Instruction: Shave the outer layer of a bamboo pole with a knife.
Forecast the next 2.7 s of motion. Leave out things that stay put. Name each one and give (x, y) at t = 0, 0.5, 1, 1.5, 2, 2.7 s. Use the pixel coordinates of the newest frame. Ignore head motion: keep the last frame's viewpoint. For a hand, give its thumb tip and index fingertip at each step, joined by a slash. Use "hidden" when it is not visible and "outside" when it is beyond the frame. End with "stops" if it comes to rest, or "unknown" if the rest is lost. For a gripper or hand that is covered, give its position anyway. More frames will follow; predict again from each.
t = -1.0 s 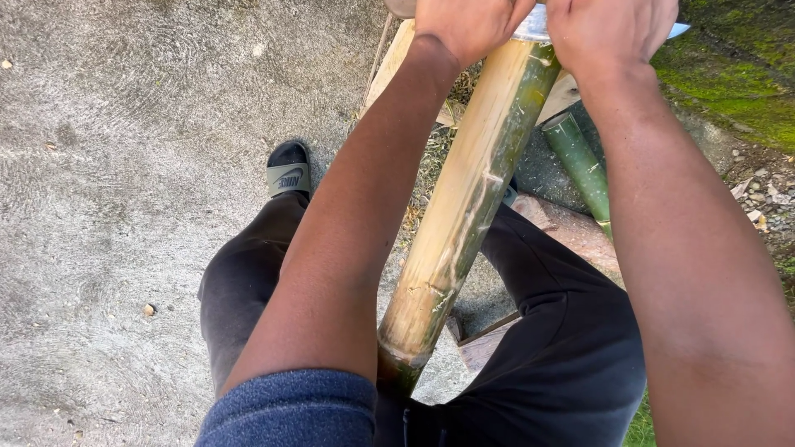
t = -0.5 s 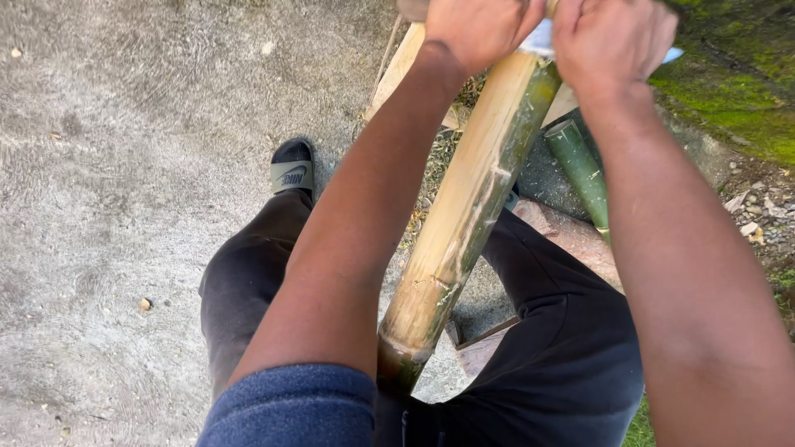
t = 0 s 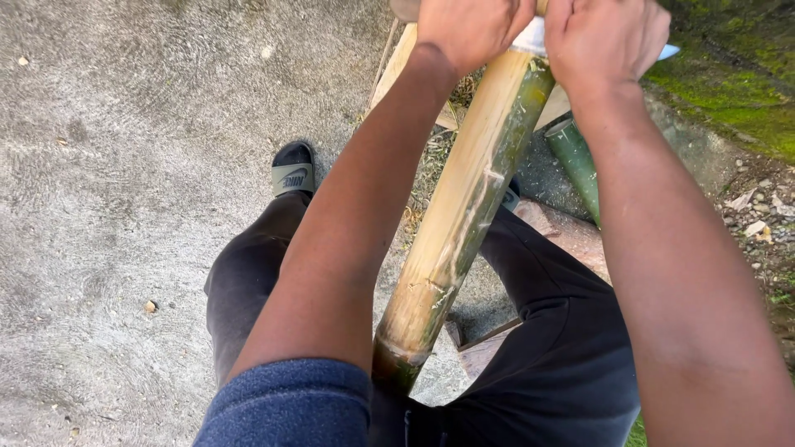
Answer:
large knife with wooden handle: (532, 35) (530, 55) (511, 100) (494, 136) (486, 174) (444, 268)
left hand: outside/(511, 10) (533, 14)/(495, 45) (516, 67)/(471, 102) (498, 106)/(458, 136) (490, 147)/(446, 174) (444, 250)/(414, 263)
right hand: outside/(578, 22) (582, 17)/(578, 53) (552, 61)/(547, 100) (528, 100)/(530, 128) (518, 142)/(520, 169) (470, 243)/(476, 261)

